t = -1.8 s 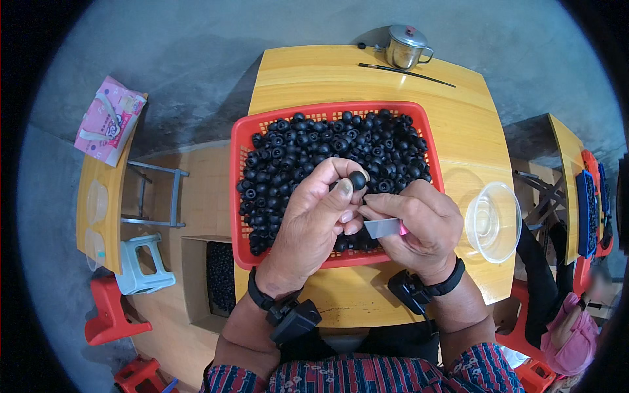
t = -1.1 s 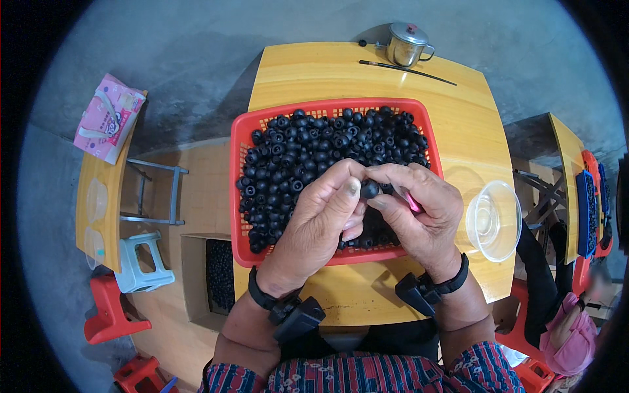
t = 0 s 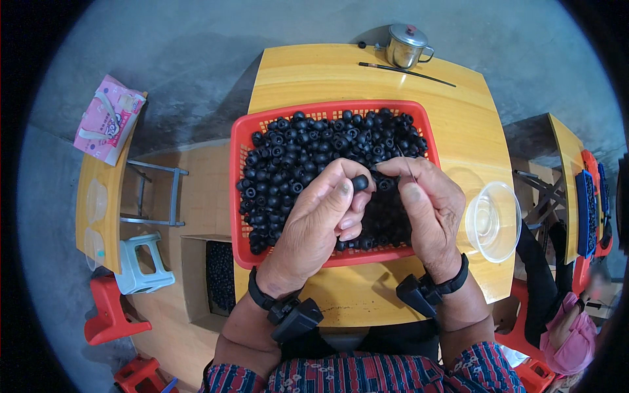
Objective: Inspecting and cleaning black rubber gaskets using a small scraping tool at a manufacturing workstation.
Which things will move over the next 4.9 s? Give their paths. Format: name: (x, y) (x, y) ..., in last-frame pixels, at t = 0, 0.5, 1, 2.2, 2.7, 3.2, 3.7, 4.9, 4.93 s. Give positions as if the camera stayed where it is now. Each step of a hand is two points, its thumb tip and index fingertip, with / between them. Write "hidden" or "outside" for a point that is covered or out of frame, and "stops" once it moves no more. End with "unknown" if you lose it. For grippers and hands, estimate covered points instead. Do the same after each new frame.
pink-handled scraping knife: (413, 177) (418, 190) (416, 189) (384, 190) (359, 198) (355, 194) (398, 153) (378, 183) (379, 182)
black rubber gasket: (360, 183) (365, 181) (376, 184) (342, 177) (338, 179) (334, 176) (330, 174) (323, 179) (325, 179)
left hand: (346, 173)/(369, 186) (357, 178)/(373, 184) (373, 189)/(380, 181) (331, 175)/(347, 171) (324, 182)/(342, 172) (320, 180)/(339, 169) (322, 175)/(335, 167) (312, 168)/(324, 166) (314, 167)/(326, 167)
right hand: (393, 190)/(388, 170) (389, 189)/(386, 169) (381, 198)/(383, 170) (380, 201)/(375, 179) (356, 209)/(361, 185) (355, 206)/(358, 182) (398, 175)/(396, 169) (374, 193)/(381, 180) (374, 192)/(381, 179)

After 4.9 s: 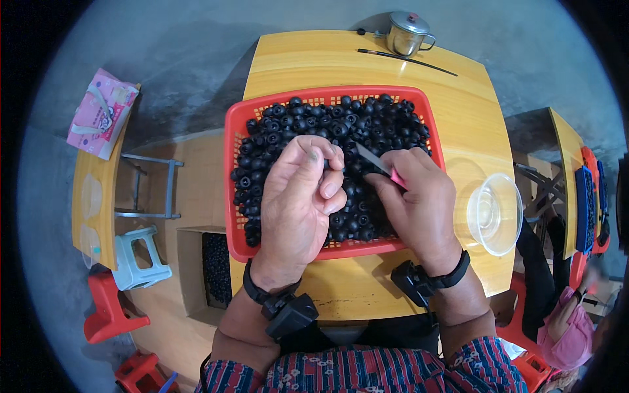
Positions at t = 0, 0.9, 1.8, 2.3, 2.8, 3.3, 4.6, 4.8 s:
pink-handled scraping knife: (386, 170) (442, 177) (436, 193) (440, 193) (378, 187) (372, 182) (402, 189) (395, 204)
black rubber gasket: hidden (399, 189) (396, 184) (390, 171) (338, 158) (338, 157) (338, 161) (348, 160)
left hand: (312, 151)/(327, 151) (390, 187)/(397, 176) (383, 175)/(396, 174) (381, 164)/(393, 164) (317, 145)/(346, 161) (311, 140)/(348, 161) (312, 145)/(346, 165) (325, 145)/(357, 161)
right hand: (380, 181)/(388, 166) (391, 202)/(403, 182) (395, 196)/(402, 171) (401, 187)/(404, 157) (376, 196)/(380, 176) (368, 194)/(372, 170) (377, 196)/(371, 147) (381, 205)/(365, 155)

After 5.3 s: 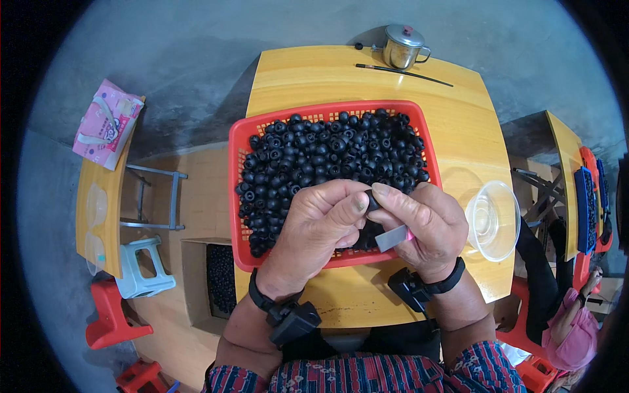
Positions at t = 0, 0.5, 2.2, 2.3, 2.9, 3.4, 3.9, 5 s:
pink-handled scraping knife: (400, 235) (410, 243) (397, 186) (413, 185) (410, 197) (415, 198) (422, 200) (394, 187)
black rubber gasket: (371, 199) (379, 212) hidden hidden hidden hidden hidden hidden
black rubber gasket: hidden hidden hidden hidden (370, 202) (371, 203) (370, 198) (358, 185)
left hand: (359, 194)/(378, 197) (366, 194)/(382, 205) (332, 180)/(348, 180) (339, 182)/(354, 178) (358, 205)/(362, 199) (364, 202)/(368, 195) (365, 202)/(367, 190) (358, 195)/(356, 182)
right hand: (386, 219)/(376, 190) (379, 226)/(387, 195) (384, 185)/(380, 171) (384, 187)/(382, 166) (364, 210)/(374, 197) (368, 212)/(378, 202) (376, 209)/(383, 200) (382, 191)/(376, 177)

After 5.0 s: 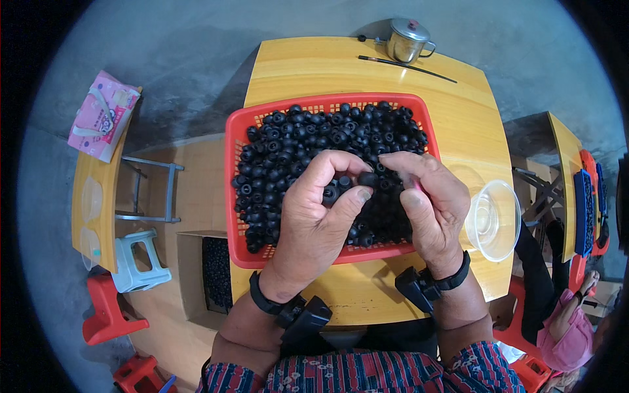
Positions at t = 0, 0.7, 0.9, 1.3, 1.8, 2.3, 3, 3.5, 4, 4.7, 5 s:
pink-handled scraping knife: (411, 183) (419, 186) (407, 171) (382, 181) (384, 174) (389, 171) (417, 196) (391, 214) (395, 211) (385, 183) (389, 160)
black rubber gasket: (368, 180) (374, 181) (366, 171) (362, 161) (359, 155) (367, 157) (374, 173) (356, 173) (354, 171) (361, 165) (370, 173)
left hand: (367, 191)/(365, 176) (368, 183)/(371, 174) (361, 172)/(367, 163) (355, 162)/(363, 155) (355, 159)/(360, 150) (364, 161)/(370, 154) (367, 171)/(372, 166) (348, 171)/(357, 167) (349, 169)/(356, 163) (354, 168)/(362, 158) (363, 171)/(370, 165)
right hand: (397, 188)/(389, 171) (388, 193)/(386, 169) (402, 183)/(396, 166) (376, 194)/(382, 174) (378, 185)/(386, 169) (389, 178)/(391, 168) (397, 198)/(388, 159) (389, 207)/(371, 167) (377, 219)/(376, 186) (383, 194)/(385, 171) (396, 175)/(393, 162)

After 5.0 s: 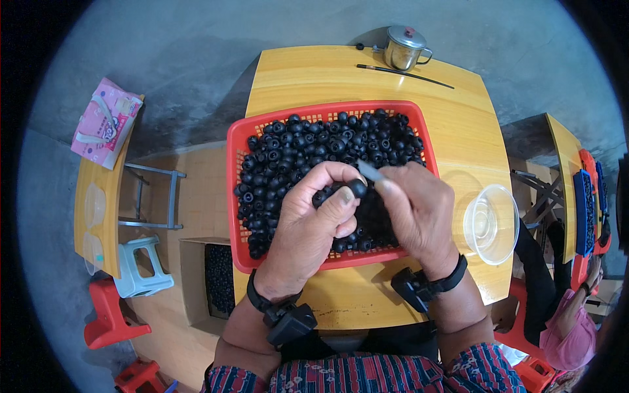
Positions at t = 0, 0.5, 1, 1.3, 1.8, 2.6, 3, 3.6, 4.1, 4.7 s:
pink-handled scraping knife: (375, 175) (403, 206) (394, 232) (403, 233) (408, 209) (385, 200) (383, 192) (381, 183) (416, 206) (417, 217)
black rubber gasket: (357, 188) (369, 190) (365, 198) (364, 198) (369, 205) (357, 193) (357, 191) (365, 191) (378, 202) (376, 206)
left hand: (351, 187)/(357, 181) (359, 185)/(366, 181) (358, 196)/(366, 192) (356, 193)/(365, 192) (353, 195)/(372, 194) (345, 186)/(362, 184) (344, 188)/(361, 187) (354, 188)/(366, 187) (371, 205)/(371, 198) (362, 202)/(370, 196)
right hand: (381, 188)/(379, 177) (388, 210)/(379, 173) (384, 221)/(372, 193) (381, 218)/(371, 194) (373, 219)/(371, 190) (383, 209)/(380, 189) unknown

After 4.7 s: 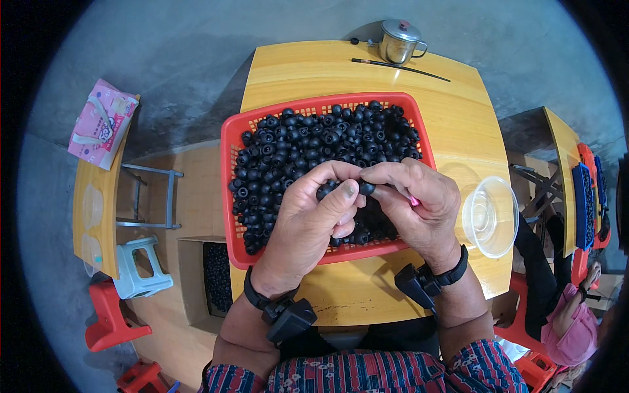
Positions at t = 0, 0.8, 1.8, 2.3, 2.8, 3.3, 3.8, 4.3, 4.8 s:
pink-handled scraping knife: (411, 197) (375, 174) (363, 179) (364, 186) (399, 193) (382, 222) (405, 183) (345, 201) (340, 212)
black rubber gasket: (366, 187) (343, 164) (338, 161) (340, 173) (348, 181) (344, 186) (308, 170) (278, 160) (269, 170)
left hand: (350, 181)/(359, 176) (333, 166)/(347, 155) (327, 158)/(344, 151) (331, 171)/(346, 166) (336, 180)/(347, 175) (337, 181)/(347, 177) (303, 177)/(309, 165) (269, 168)/(279, 146) (252, 168)/(266, 157)
right hand: (383, 195)/(369, 174) (383, 179)/(380, 175) (361, 189)/(369, 174) (363, 191)/(371, 182) (367, 198)/(362, 168) (366, 207)/(352, 176) (382, 175)/(379, 164) (336, 209)/(333, 183) (343, 210)/(336, 197)

